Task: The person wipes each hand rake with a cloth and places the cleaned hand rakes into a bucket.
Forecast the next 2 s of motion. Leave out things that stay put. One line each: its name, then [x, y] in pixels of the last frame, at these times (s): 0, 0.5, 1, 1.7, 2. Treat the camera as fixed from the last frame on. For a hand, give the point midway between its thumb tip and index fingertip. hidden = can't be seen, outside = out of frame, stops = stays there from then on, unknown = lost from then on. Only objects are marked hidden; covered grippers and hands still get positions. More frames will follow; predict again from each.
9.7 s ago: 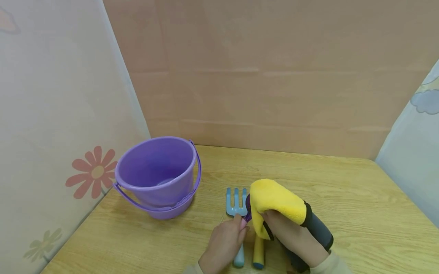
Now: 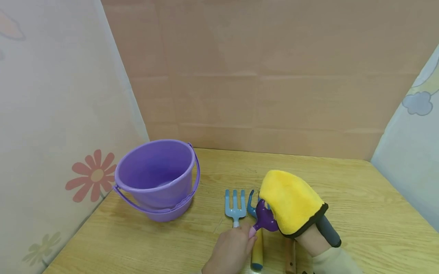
purple hand rake with pink handle: [265, 219] [264, 218] [265, 217] [260, 216] [255, 211]
yellow cloth with black trim: hidden hidden [298, 200] [304, 189] [305, 193]
left hand: [257, 241] [256, 240] [257, 241] [252, 238] [249, 235]

